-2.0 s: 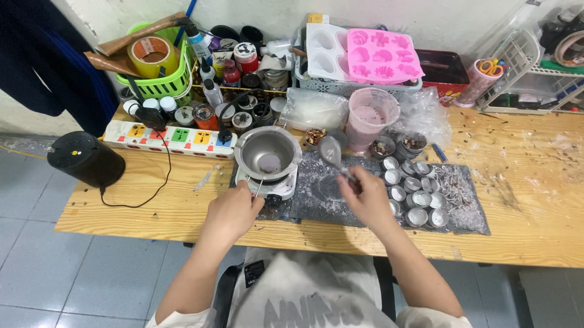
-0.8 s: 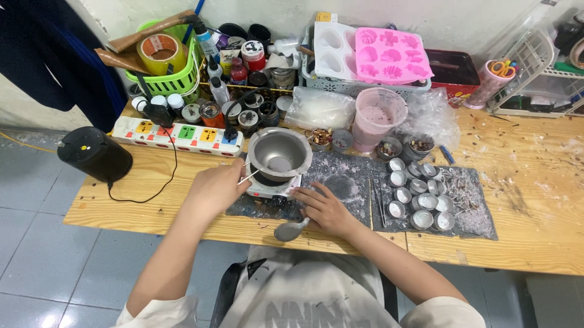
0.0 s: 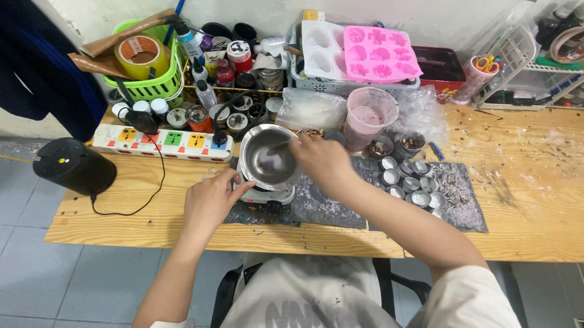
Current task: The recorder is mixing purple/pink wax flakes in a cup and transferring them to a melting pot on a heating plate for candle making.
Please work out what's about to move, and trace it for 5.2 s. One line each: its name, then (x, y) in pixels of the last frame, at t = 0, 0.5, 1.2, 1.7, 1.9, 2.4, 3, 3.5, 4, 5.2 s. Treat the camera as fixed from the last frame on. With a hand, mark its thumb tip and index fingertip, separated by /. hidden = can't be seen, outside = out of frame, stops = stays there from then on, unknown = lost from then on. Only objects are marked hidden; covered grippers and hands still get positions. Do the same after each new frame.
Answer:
metal spoon: (279, 148) (273, 159) (266, 158) (269, 145) (264, 156) (268, 151) (271, 149) (271, 147) (274, 154) (278, 156)
left hand: (253, 185)/(234, 187) (253, 187)/(236, 191) (256, 185)/(238, 191) (257, 184)/(240, 191) (256, 183)/(239, 193) (257, 186)/(241, 193) (256, 184)/(238, 193) (259, 187)/(241, 195) stops
right hand: (311, 161)/(296, 141) (291, 158)/(285, 138) (284, 162)/(277, 145) (284, 151)/(277, 131) (287, 164)/(277, 144) (283, 155)/(274, 136) (288, 151)/(280, 132) (290, 151)/(282, 129) (296, 161)/(292, 147) (301, 157)/(293, 140)

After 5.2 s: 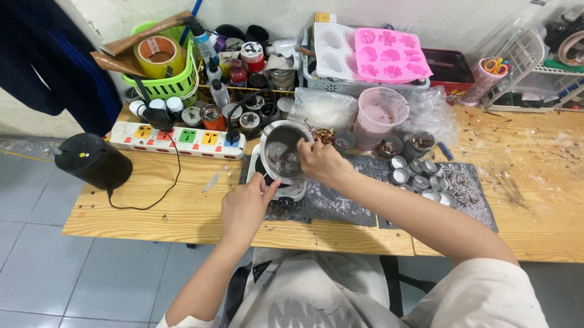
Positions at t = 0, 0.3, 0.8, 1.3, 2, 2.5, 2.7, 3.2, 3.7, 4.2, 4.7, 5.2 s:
metal spoon: (292, 153) (294, 150) (289, 155) (276, 157) (276, 150) (280, 147) (278, 152) (286, 151) (292, 153) (286, 152) (290, 161) (286, 148)
right hand: (314, 155)/(307, 138) (313, 156)/(305, 138) (312, 163)/(308, 150) (296, 162)/(290, 143) (299, 153)/(290, 134) (298, 150)/(288, 131) (298, 158)/(287, 139) (305, 154)/(301, 140) (309, 155)/(297, 134) (307, 154)/(296, 136) (311, 164)/(312, 157) (305, 154)/(289, 131)

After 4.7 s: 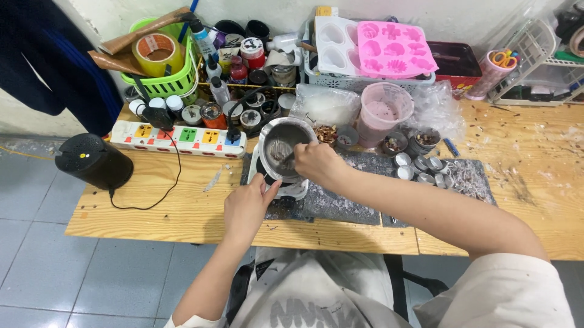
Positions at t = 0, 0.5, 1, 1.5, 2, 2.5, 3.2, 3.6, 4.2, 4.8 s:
metal spoon: (289, 159) (285, 146) (312, 153) (315, 154) (349, 144) (439, 101) (424, 91) (448, 88) (394, 153) (364, 153)
plastic cup of pink wax: (383, 113) (383, 113) (383, 113) (383, 113) (383, 113) (383, 113) (389, 110) (402, 108) (366, 169) (362, 168)
left hand: (279, 183)/(260, 193) (275, 181)/(256, 192) (265, 177)/(249, 187) (263, 181)/(251, 179) (270, 173)/(242, 141) (378, 175)/(354, 134) (395, 129)/(370, 97) (407, 138)/(379, 97) (379, 193)/(341, 158) (386, 188)/(345, 153)
right hand: (311, 161)/(312, 154) (305, 151)/(287, 128) (344, 162)/(316, 143) (334, 162)/(325, 145) (362, 155)/(354, 149) (430, 114)/(429, 119) (414, 108)/(423, 102) (432, 113)/(441, 105) (392, 171)/(403, 162) (385, 159)/(386, 152)

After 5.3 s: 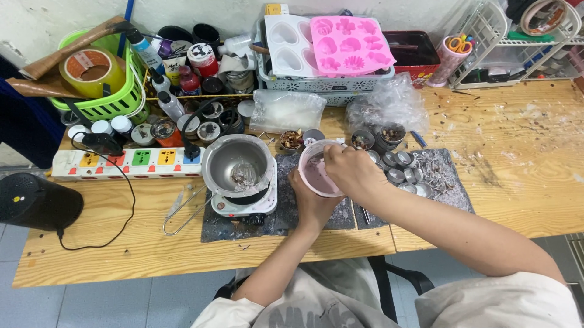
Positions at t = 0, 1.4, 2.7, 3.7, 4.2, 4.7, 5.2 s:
right hand: (343, 168)/(339, 151) (342, 172)/(331, 152) (339, 177)/(341, 157) (338, 175)/(338, 150) (342, 164)/(339, 151) (339, 166)/(339, 159) (335, 168)/(332, 163)

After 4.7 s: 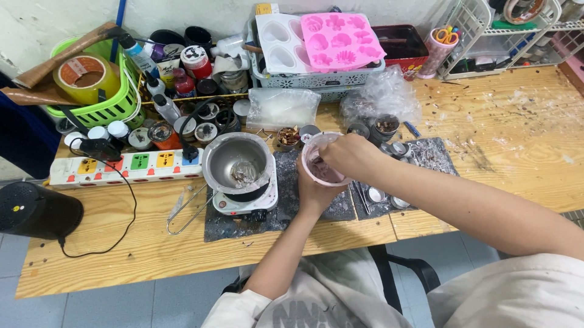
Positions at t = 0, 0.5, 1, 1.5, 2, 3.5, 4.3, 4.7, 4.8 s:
right hand: (337, 159)/(336, 152) (333, 161)/(330, 156) (337, 162)/(337, 160) (345, 156)/(343, 146) (341, 148)/(344, 143) (337, 163)/(339, 160) (340, 159)/(342, 155) (349, 155)/(351, 152) (348, 151)/(351, 152)

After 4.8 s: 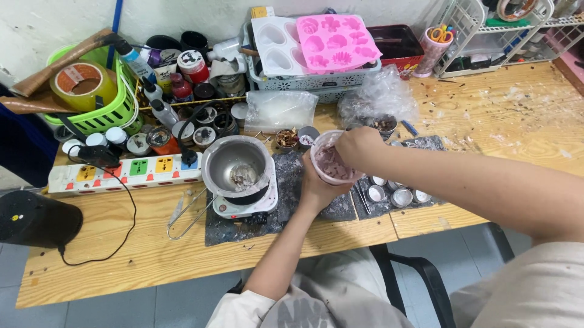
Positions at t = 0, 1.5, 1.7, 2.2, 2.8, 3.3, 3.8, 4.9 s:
plastic cup of pink wax: (336, 159) (323, 161) stops
left hand: (356, 183)/(316, 145) (345, 181)/(300, 149) (348, 179)/(302, 148) (348, 179)/(307, 151) (346, 177)/(306, 149) (349, 178)/(311, 148) (348, 184)/(311, 148) (347, 185)/(311, 149)
right hand: (351, 153)/(354, 153) (340, 151)/(340, 140) (337, 149)/(339, 145) (331, 160)/(332, 158) (332, 153)/(334, 150) (327, 157)/(330, 157) (325, 160)/(329, 159) (327, 166)/(326, 164)

